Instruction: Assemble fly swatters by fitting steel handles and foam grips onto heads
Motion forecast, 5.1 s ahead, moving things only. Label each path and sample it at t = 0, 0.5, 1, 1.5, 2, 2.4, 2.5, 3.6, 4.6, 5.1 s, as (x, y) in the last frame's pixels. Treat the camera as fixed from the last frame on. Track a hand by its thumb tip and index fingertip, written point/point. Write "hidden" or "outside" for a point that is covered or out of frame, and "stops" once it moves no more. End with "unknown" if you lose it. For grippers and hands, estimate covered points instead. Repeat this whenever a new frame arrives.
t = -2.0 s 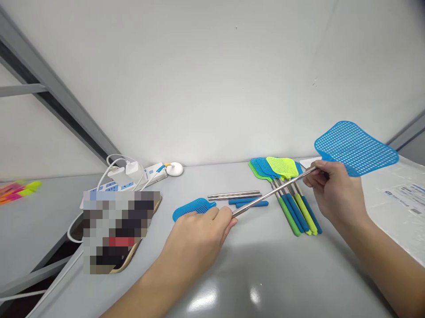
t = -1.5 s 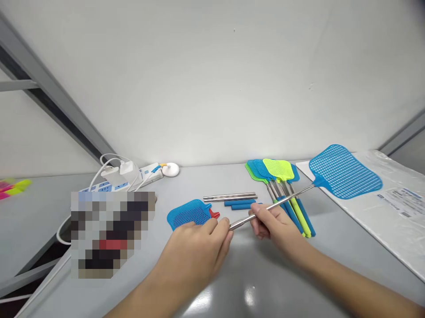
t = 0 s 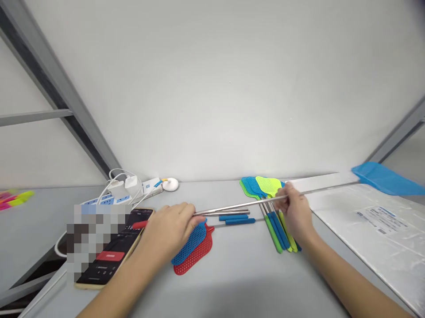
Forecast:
blue mesh swatter head: (388, 179) (402, 177) (417, 175) (412, 174) hidden hidden hidden (357, 235) (339, 223) (312, 203)
telescopic steel handle with red grip: (249, 203) (273, 214) (267, 211) (269, 199) (280, 208) (279, 219) (276, 211) (270, 229) (249, 234) (232, 219)
left hand: (199, 217)/(188, 224) (184, 208)/(174, 224) (206, 223)/(195, 230) (195, 215)/(181, 219) (212, 230)/(195, 233) (217, 235)/(206, 238) (209, 227)/(196, 233) (211, 233)/(194, 235) (226, 241)/(206, 244) (206, 225)/(189, 232)
right hand: (287, 184)/(286, 204) (271, 198)/(280, 223) (266, 197)/(273, 222) (291, 183)/(296, 203) (288, 196)/(274, 208) (262, 207)/(244, 212) (269, 199)/(249, 207) (239, 235)/(238, 227) (237, 242)/(241, 238) (255, 214)/(256, 210)

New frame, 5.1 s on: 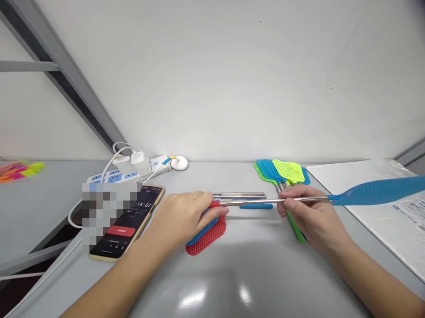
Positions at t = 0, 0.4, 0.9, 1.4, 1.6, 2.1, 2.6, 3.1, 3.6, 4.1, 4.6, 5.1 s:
blue mesh swatter head: (380, 191) (378, 195) (349, 187) (304, 181) (313, 180) (271, 141) (291, 165) (262, 159) (224, 220) (177, 190) (197, 203) (195, 201)
telescopic steel handle with red grip: (252, 202) (249, 209) (236, 203) (228, 208) (231, 211) (277, 240) (308, 210) (315, 218) (310, 268) (285, 230) (257, 223) (299, 231)
red mesh swatter head: (207, 236) (207, 236) (207, 236) (207, 236) (207, 236) (207, 236) (207, 236) (207, 236) (207, 236) (207, 236) (205, 235) (236, 257)
left hand: (221, 207)/(201, 213) (233, 216)/(213, 221) (227, 208)/(208, 219) (230, 209)/(214, 222) (237, 215)/(223, 232) (267, 254)/(270, 259) (247, 239)/(257, 240) (233, 216)/(238, 196) (214, 207)/(211, 194) (172, 166)/(171, 163) (210, 218)/(210, 206) (212, 217)/(210, 206)
right hand: (282, 199)/(282, 195) (269, 211)/(269, 207) (273, 212)/(264, 193) (278, 198)/(281, 216) (262, 214)/(259, 217) (268, 211)/(276, 231) (299, 190)/(316, 203) (293, 195)/(310, 206) (262, 242)/(264, 267) (259, 229)/(254, 232) (238, 219)/(226, 210) (266, 230)/(268, 239)

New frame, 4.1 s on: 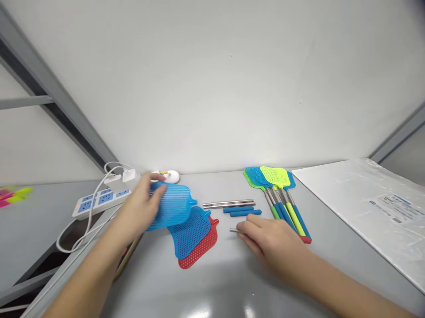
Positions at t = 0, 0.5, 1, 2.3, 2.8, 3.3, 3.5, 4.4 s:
blue mesh swatter head: (169, 205) (191, 215) (188, 214) hidden hidden hidden hidden hidden
telescopic steel handle with red grip: (271, 235) (248, 231) (283, 235) (276, 219) (278, 218) (286, 220) (288, 221) (273, 216)
red mesh swatter head: (199, 247) (196, 248) (221, 267) (205, 225) (207, 224) (205, 224) (207, 225) (201, 218)
left hand: (164, 183)/(162, 179) (202, 229)/(202, 218) (204, 229)/(203, 218) (209, 207)/(211, 213) (210, 207)/(211, 214) (209, 206)/(212, 213) (210, 207)/(213, 214) (204, 204)/(207, 209)
right hand: (247, 237)/(244, 240) (230, 229)/(219, 221) (253, 237)/(257, 245) (247, 222)/(248, 227) (249, 221)/(243, 220) (256, 220)/(249, 217) (261, 222)/(246, 217) (261, 218)/(261, 221)

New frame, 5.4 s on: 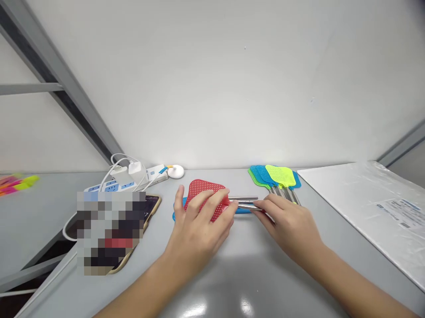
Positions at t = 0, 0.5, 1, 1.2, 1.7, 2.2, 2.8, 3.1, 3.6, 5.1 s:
telescopic steel handle with red grip: (269, 209) (267, 215) (271, 191) (272, 193) (272, 215) (278, 214) (320, 214) (305, 210) (301, 214) (284, 193)
red mesh swatter head: (207, 200) (195, 203) (173, 200) (168, 206) (197, 207) (206, 211) (282, 166) (273, 170) (276, 172) (274, 175)
telescopic steel rod: (240, 200) (240, 200) (240, 200) (240, 200) (240, 200) (240, 200) (240, 200) (240, 200) (240, 200) (250, 182)
left hand: (227, 216)/(235, 204) (220, 212)/(226, 208) (204, 200)/(205, 198) (201, 202)/(204, 203) (228, 219)/(227, 198) (211, 194)/(206, 194) (214, 198)/(215, 193) (236, 231)/(240, 231) (235, 236)/(240, 237) (240, 234)/(240, 225)
right hand: (259, 208)/(259, 209) (250, 214)/(252, 214) (285, 190)/(284, 187) (285, 193)/(284, 188) (253, 216)/(255, 217) (258, 214)/(264, 220) (300, 190)/(306, 199) (289, 188)/(288, 185) (286, 189)/(288, 189) (266, 186)/(267, 183)

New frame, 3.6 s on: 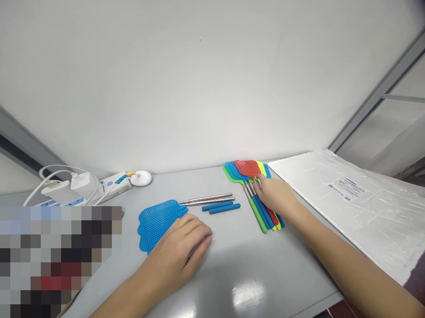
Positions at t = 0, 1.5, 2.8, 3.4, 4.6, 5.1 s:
telescopic steel handle with red grip: (268, 207) (255, 213) stops
telescopic steel rod: (207, 201) (226, 180) (240, 212) (223, 222) (204, 239) (178, 233)
blue foam grip: (224, 208) (227, 217) (195, 245) (198, 236) (189, 243) (190, 225)
left hand: (207, 241)/(212, 241) (214, 237)/(213, 227) (216, 245)/(209, 234) (205, 238)/(201, 220) (186, 227)/(199, 228) (192, 227)/(185, 231)
right hand: (256, 183)/(259, 183) (236, 184)/(238, 180) (246, 214)/(245, 211) (230, 226)/(229, 222) (223, 237)/(217, 241) (211, 222)/(203, 200)

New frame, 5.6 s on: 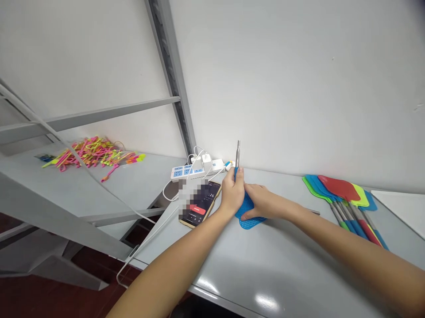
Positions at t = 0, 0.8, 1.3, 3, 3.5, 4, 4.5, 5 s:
blue mesh swatter head: (248, 210) (309, 203) (365, 196) outside outside outside outside outside
telescopic steel rod: (238, 163) (304, 222) (295, 217) (312, 203) (330, 198) (335, 224) (326, 199) (312, 216)
blue foam grip: (236, 177) (286, 228) (283, 221) hidden hidden (250, 213) (233, 189) (228, 201)
left hand: (242, 167)/(241, 179) (299, 229)/(301, 233) (297, 224)/(297, 229) (282, 206)/(273, 214) (277, 204)/(272, 209) (300, 224)/(285, 223) (276, 198)/(259, 200) (294, 219)/(283, 214)

